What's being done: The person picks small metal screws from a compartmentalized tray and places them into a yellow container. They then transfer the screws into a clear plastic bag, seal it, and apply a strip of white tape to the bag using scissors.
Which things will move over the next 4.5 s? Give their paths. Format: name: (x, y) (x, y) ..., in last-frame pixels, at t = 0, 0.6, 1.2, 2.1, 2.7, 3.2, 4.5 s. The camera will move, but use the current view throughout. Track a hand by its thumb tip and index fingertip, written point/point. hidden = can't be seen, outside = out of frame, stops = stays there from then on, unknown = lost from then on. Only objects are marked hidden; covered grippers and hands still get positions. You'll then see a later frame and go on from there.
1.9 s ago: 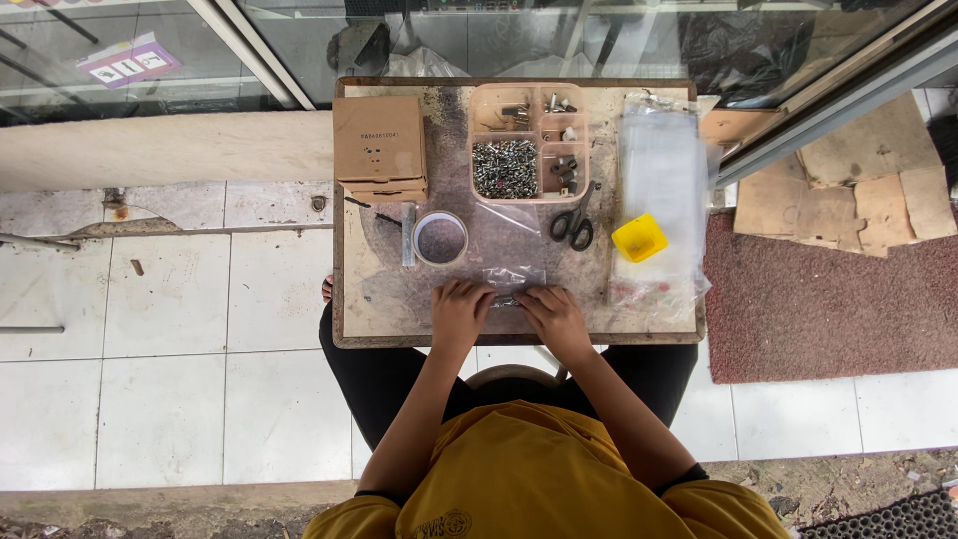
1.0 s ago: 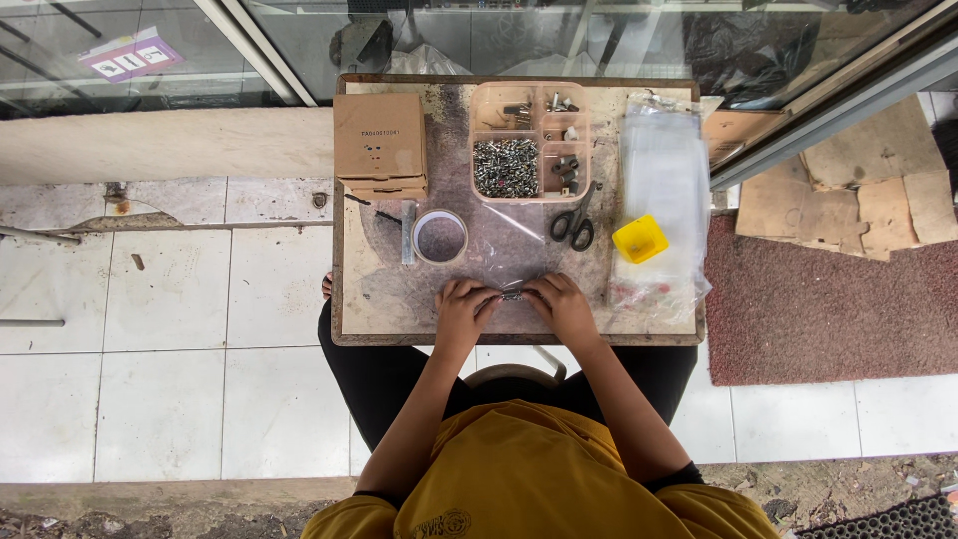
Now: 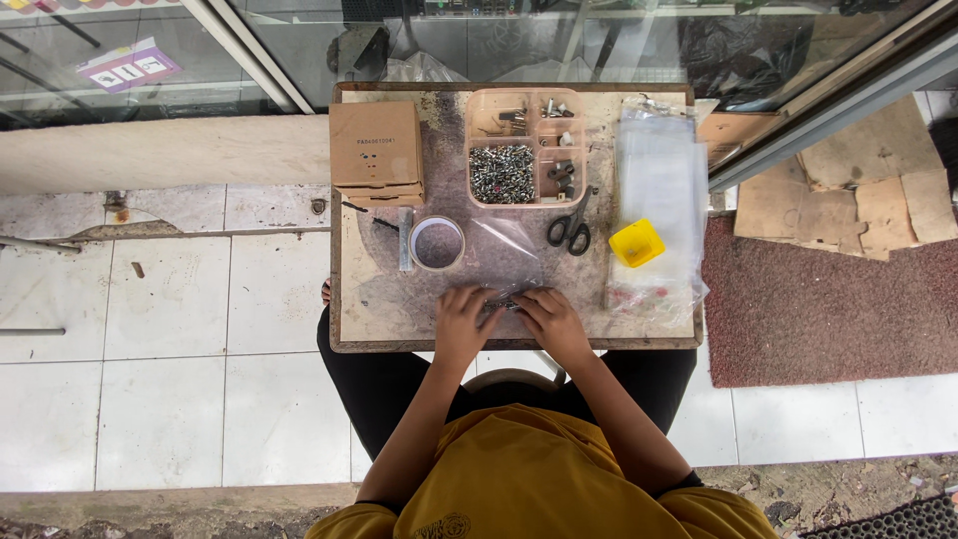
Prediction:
left hand: (504, 306)/(496, 292) (497, 303)/(496, 300) (498, 296)/(487, 300) (508, 314)/(505, 276) (509, 312)/(505, 276) (508, 313)/(506, 283) (489, 296)/(475, 304)
right hand: (517, 311)/(512, 301) (527, 302)/(526, 293) (533, 296)/(532, 292) (511, 311)/(506, 302) (514, 309)/(509, 297) (519, 316)/(515, 294) (534, 295)/(532, 291)

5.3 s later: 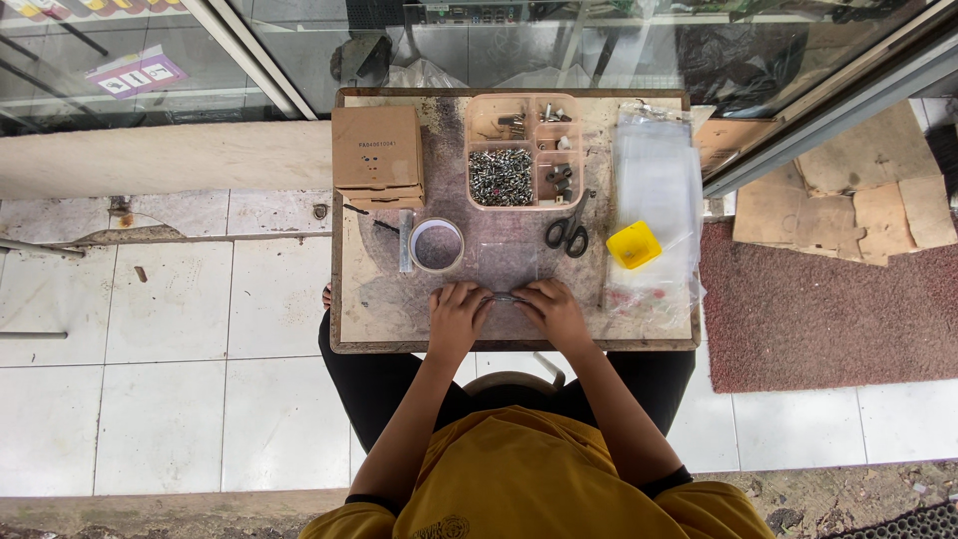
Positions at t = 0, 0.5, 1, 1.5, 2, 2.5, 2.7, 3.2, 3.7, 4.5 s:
roll of tape: (437, 246) (437, 246) (437, 246) (437, 246) (437, 246) (437, 246) (437, 246) (437, 246) (433, 244) (471, 243)
left hand: (493, 300)/(488, 297) (491, 287)/(482, 285) (496, 298)/(495, 292) (489, 293)/(486, 291) (499, 302)/(493, 294) (493, 298)/(486, 291) (491, 294)/(483, 283) (494, 299)/(492, 290) (420, 278)/(431, 261) (454, 272)/(457, 274)
right hand: (517, 302)/(515, 293) (518, 293)/(515, 288) (514, 301)/(512, 290) (520, 295)/(521, 291) (509, 301)/(505, 291) (523, 293)/(519, 287) (526, 286)/(524, 278) (516, 287)/(516, 287) (496, 266)/(481, 254) (481, 257)/(482, 250)

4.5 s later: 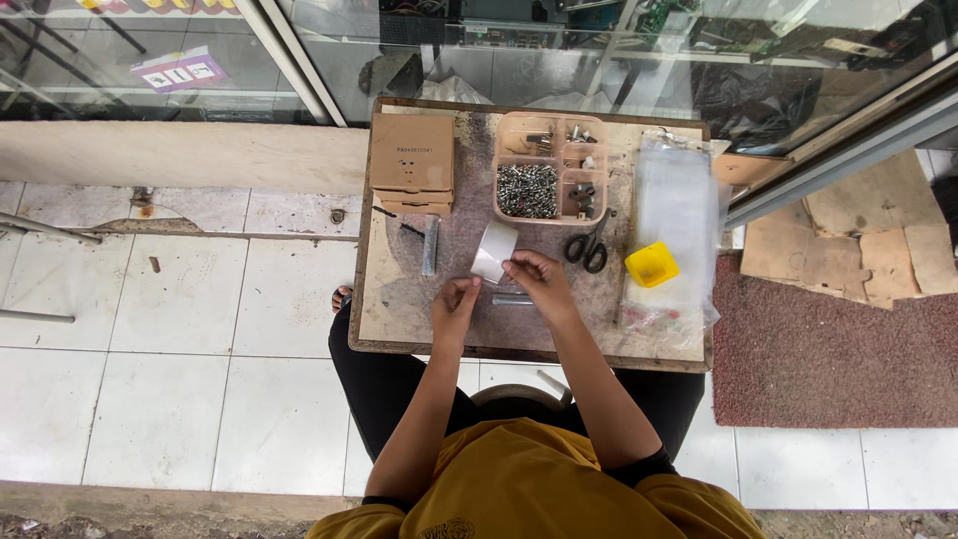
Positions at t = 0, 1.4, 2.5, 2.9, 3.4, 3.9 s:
roll of tape: (494, 252) (468, 234) (461, 241) (474, 237) (479, 251) (484, 255)
right hand: (504, 265)/(505, 258) (480, 259)/(481, 253) (484, 261)/(482, 253) (485, 257)/(483, 246) (508, 253)/(505, 242) (586, 256)/(611, 248)

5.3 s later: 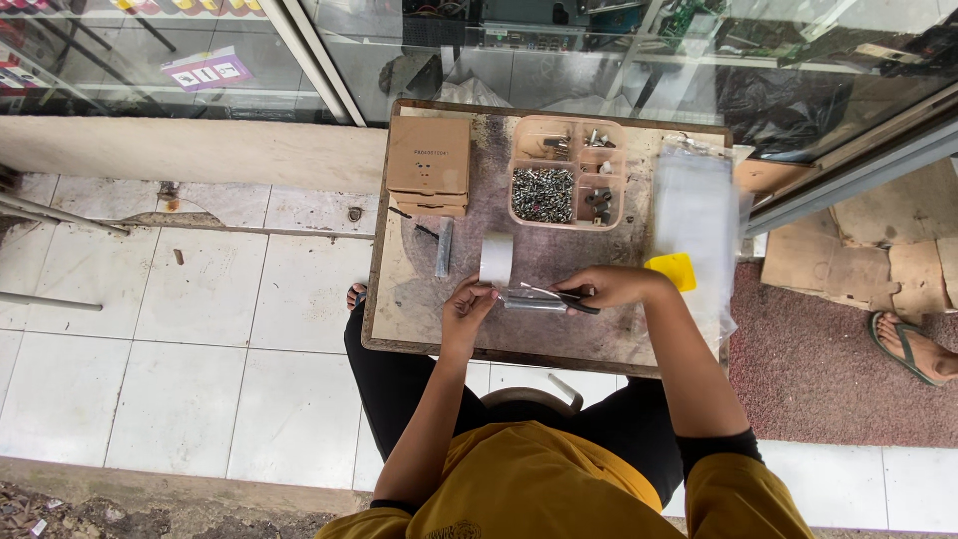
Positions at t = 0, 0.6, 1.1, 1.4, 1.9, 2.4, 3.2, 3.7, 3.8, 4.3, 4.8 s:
black-handled scissors: (566, 298) (550, 305) (540, 303) (538, 303) (536, 305) (537, 307) (555, 313) (590, 269) stops
right hand: (566, 317)/(547, 294) (558, 319)/(544, 315) (549, 319)/(536, 315) (546, 316)/(533, 311) (543, 318)/(529, 312) (546, 323)/(528, 313) (561, 335)/(557, 330) (591, 278)/(598, 256) (586, 275)/(593, 264) (513, 264)/(509, 260) (511, 259)/(512, 257)

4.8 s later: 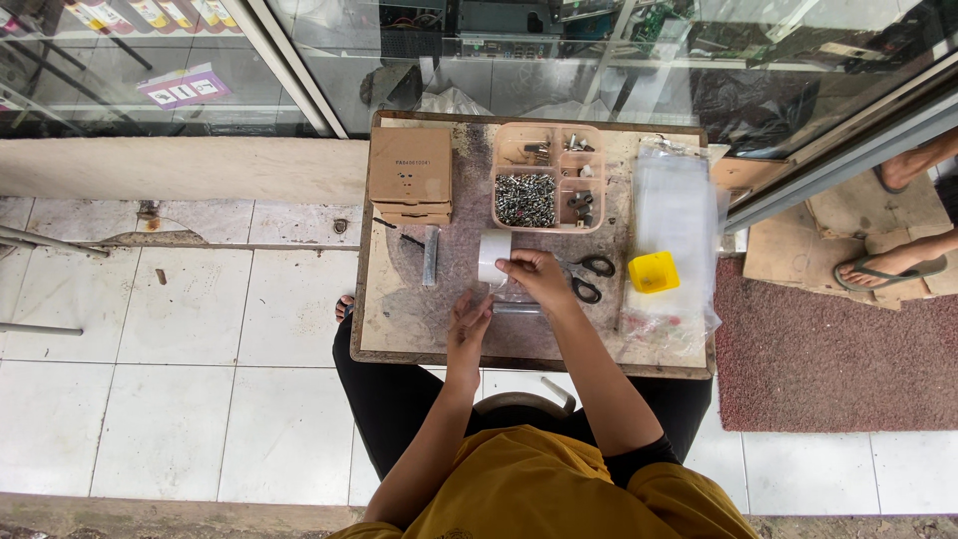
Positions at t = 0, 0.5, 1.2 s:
roll of tape: (494, 256) (494, 263) (463, 284)
left hand: (488, 309)/(489, 294) (473, 306)/(459, 281) (491, 302)/(492, 296)
right hand: (499, 264)/(500, 261) (501, 268)/(501, 263) (506, 293)/(506, 292)

